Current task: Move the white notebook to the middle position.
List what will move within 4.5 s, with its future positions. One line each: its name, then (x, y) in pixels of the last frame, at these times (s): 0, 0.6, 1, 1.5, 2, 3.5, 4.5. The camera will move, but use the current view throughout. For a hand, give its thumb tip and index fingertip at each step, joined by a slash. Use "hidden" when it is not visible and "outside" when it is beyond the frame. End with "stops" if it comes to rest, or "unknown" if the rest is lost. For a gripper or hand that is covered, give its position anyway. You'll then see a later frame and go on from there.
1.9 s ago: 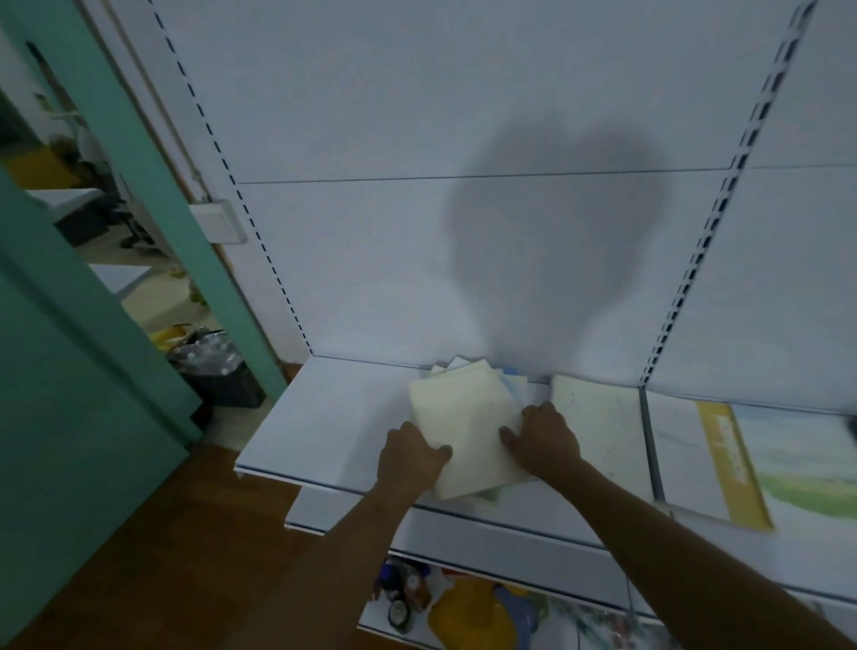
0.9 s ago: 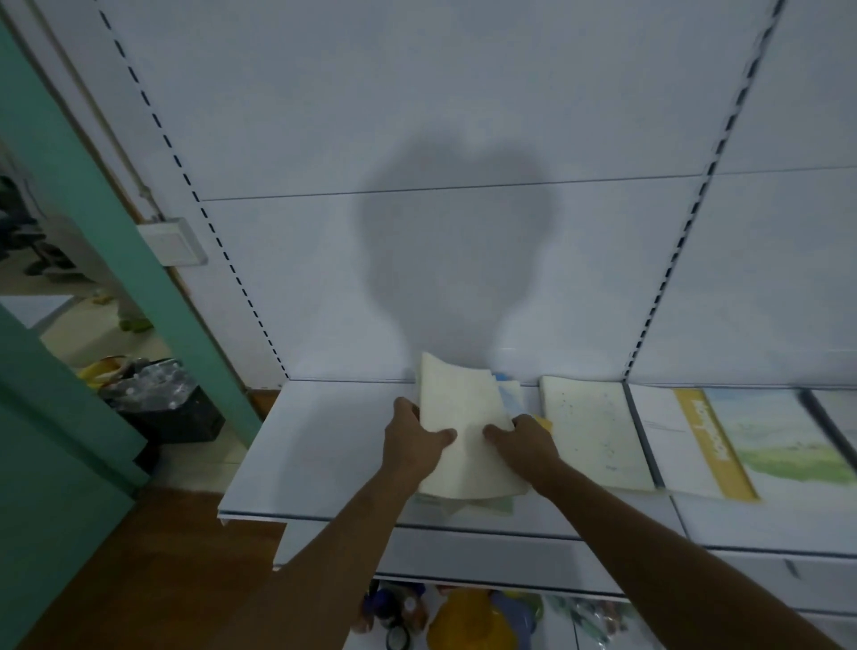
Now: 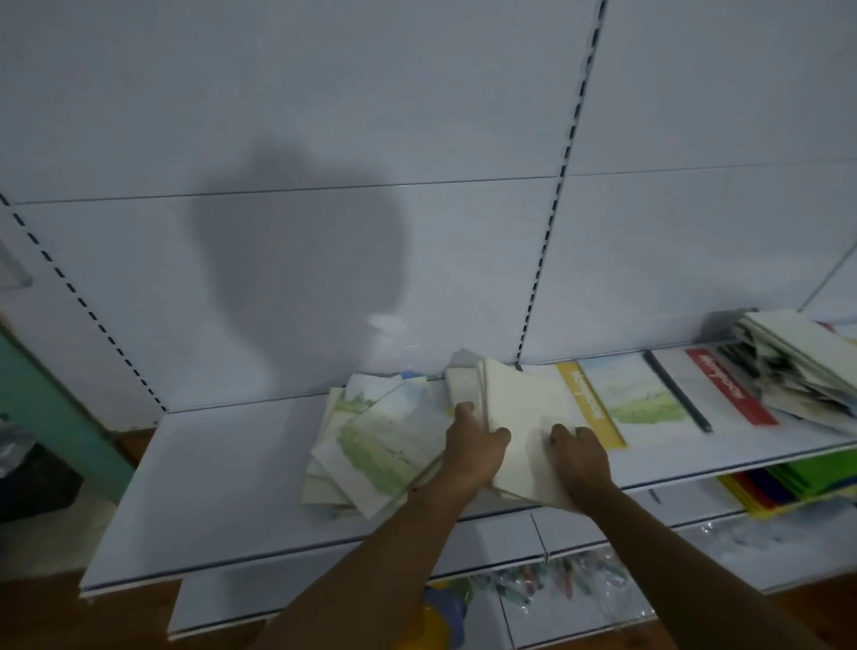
plain cream notebook: (533, 429) (511, 409) (506, 410) (501, 408) (492, 402) stops
green landscape-cover notebooks: (386, 444) (386, 444) (386, 444) (386, 444) (394, 431) (656, 397) (750, 401)
left hand: (504, 429)/(472, 406) (509, 413)/(476, 406) (500, 406)/(471, 399) (496, 396)/(478, 386) (371, 418)/(342, 406) (639, 387)/(626, 374) (739, 390)/(714, 386)
right hand: (558, 428)/(563, 440) (533, 408)/(542, 403) (524, 406)/(536, 406) (523, 404)/(538, 395) (422, 434)/(434, 448) (679, 411)/(681, 417) (810, 411)/(793, 409)

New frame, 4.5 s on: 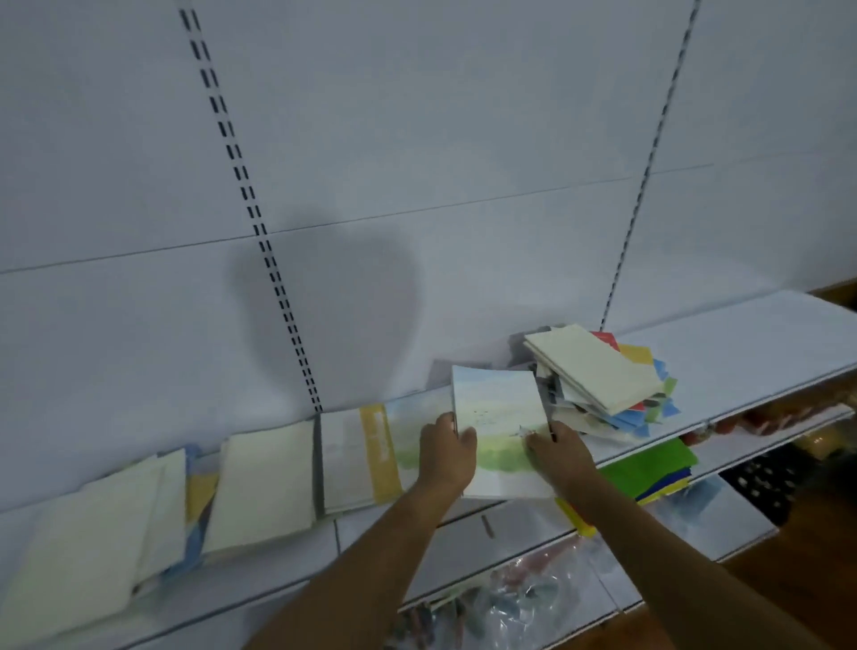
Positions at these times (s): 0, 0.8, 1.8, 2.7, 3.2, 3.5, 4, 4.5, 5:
green landscape-cover notebooks: (501, 432) (431, 428) (413, 432) stops
bunch of plain cream notebooks: (83, 552) (83, 552) (83, 552) (83, 552) (83, 552) (69, 557) (82, 559) (103, 557) (133, 545)
left hand: (470, 426)/(460, 423) (410, 426)/(387, 423) outside outside outside (10, 579)/(1, 589) (33, 583)/(15, 572) (59, 589)/(27, 572) (85, 561)/(64, 564)
right hand: (532, 439)/(528, 436) (451, 429)/(460, 416) (41, 610)/(51, 577) outside outside (101, 517)/(145, 492) (95, 547)/(162, 518) (126, 540)/(159, 525) (153, 518)/(181, 507)

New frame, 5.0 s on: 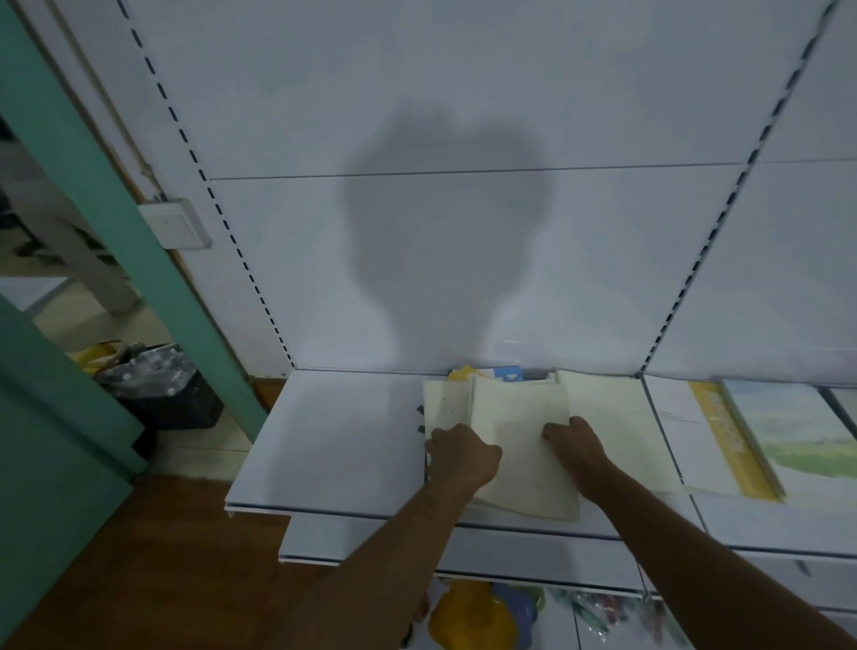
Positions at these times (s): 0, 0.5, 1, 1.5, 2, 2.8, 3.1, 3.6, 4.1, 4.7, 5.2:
bunch of plain cream notebooks: (522, 445) (503, 445) (529, 432) (592, 437) (654, 401) (608, 429) (604, 433) (616, 424) stops
white notebook with red stripe: hidden hidden (468, 441) (468, 441) (468, 441) (468, 441) (468, 441) (479, 452) (452, 441) (842, 545) outside
left hand: (496, 445)/(464, 438) (474, 445)/(445, 427) (502, 444)/(485, 418) (565, 431)/(542, 403) (627, 396)/(609, 363) (605, 432)/(565, 410) (521, 414)/(503, 405) (446, 466)/(439, 465) (422, 456)/(415, 452) (771, 530)/(763, 488) outside
right hand: (544, 429)/(552, 426) (512, 446)/(527, 428) (538, 431)/(548, 434) (606, 435)/(605, 446) (671, 400)/(664, 404) (622, 429)/(647, 410) (609, 410)/(634, 382) (494, 433)/(512, 423) (466, 418)/(473, 412) outside outside

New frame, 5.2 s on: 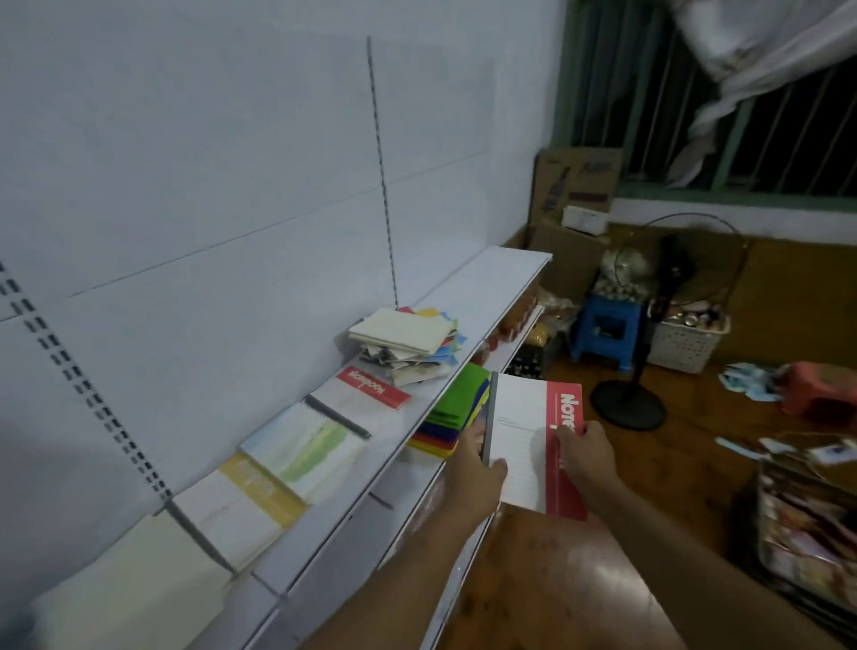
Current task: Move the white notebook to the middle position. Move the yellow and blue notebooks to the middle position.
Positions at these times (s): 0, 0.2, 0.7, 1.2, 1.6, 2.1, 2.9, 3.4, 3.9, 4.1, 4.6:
white notebook with red stripe: (536, 444) (582, 427) (603, 364) (454, 321) (346, 369) (361, 402) (364, 393) stops
left hand: (501, 460)/(487, 427) (548, 439)/(541, 408) (570, 369)/(567, 347) (422, 318)/(421, 319) (334, 377)/(322, 375) (347, 403)/(337, 406) (366, 396)/(351, 400) (284, 500)/(276, 508) outside unknown
right hand: (560, 424)/(571, 425) (608, 406)/(617, 409) (624, 345)/(635, 345) (466, 300)/(469, 298) (356, 331)/(354, 336) (388, 391)/(388, 391) (387, 386)/(395, 394) (290, 428)/(297, 436) outside unknown

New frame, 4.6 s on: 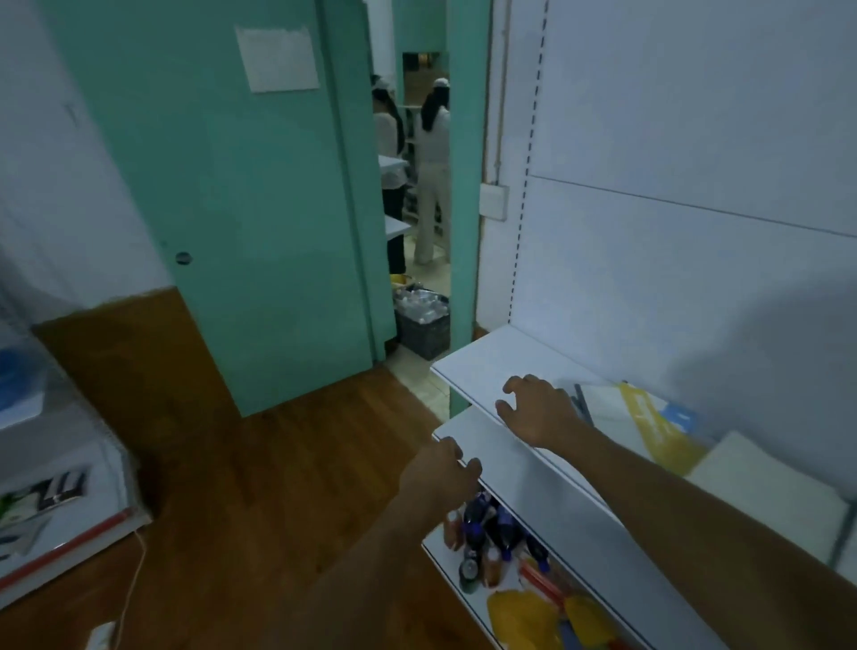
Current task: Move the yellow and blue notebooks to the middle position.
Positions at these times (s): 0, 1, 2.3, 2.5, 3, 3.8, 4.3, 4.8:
white notebook with yellow stripe: (636, 423) (616, 422) (686, 421) (777, 469) outside outside outside outside
left hand: (480, 453)/(468, 464) (599, 429)/(595, 435) (664, 424)/(661, 393) (739, 463)/(737, 445) outside (756, 470)/(766, 472) (686, 446)/(683, 447) (701, 467)/(688, 465)
right hand: (496, 396)/(506, 385) (629, 426)/(658, 430) (715, 439)/(743, 430) (809, 493)/(847, 485) outside outside outside (831, 553)/outside

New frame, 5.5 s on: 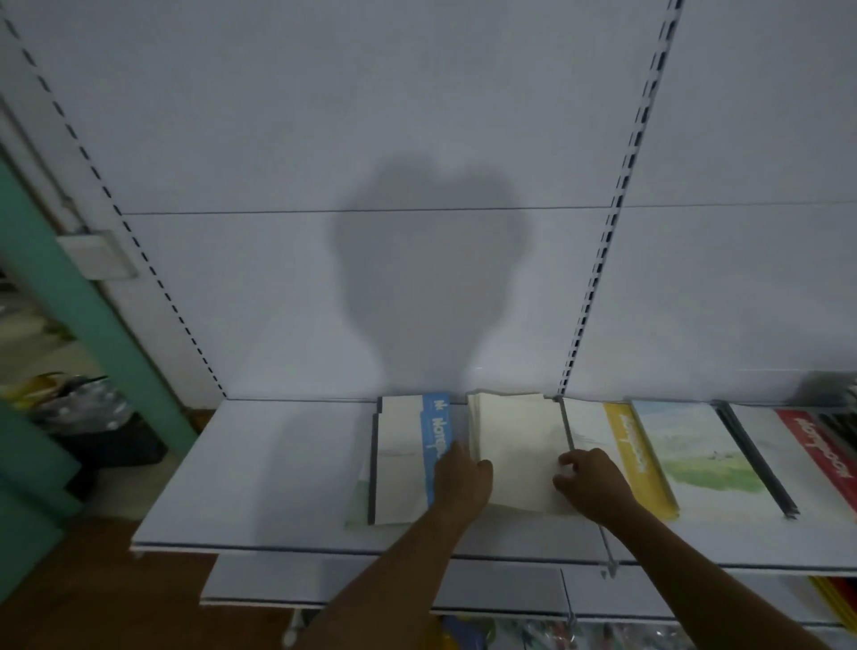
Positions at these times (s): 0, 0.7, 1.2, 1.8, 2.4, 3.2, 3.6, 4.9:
white notebook with blue stripe: (414, 456) (419, 457) (412, 457) (393, 464) (378, 466) (315, 473) (300, 465) (403, 459)
left hand: (481, 462)/(469, 455) (371, 468)/(348, 461) (367, 481)/(362, 489) (357, 483)/(339, 482) (346, 483)/(319, 477) (280, 487)/(249, 484) (244, 479)/(231, 478) (351, 470)/(341, 476)
right hand: (554, 474)/(561, 456) (415, 457)/(436, 443) (409, 465)/(433, 447) (388, 476)/(412, 449) (372, 477)/(398, 448) (314, 484)/(338, 450) (299, 485)/(324, 451) (413, 459)/(425, 444)

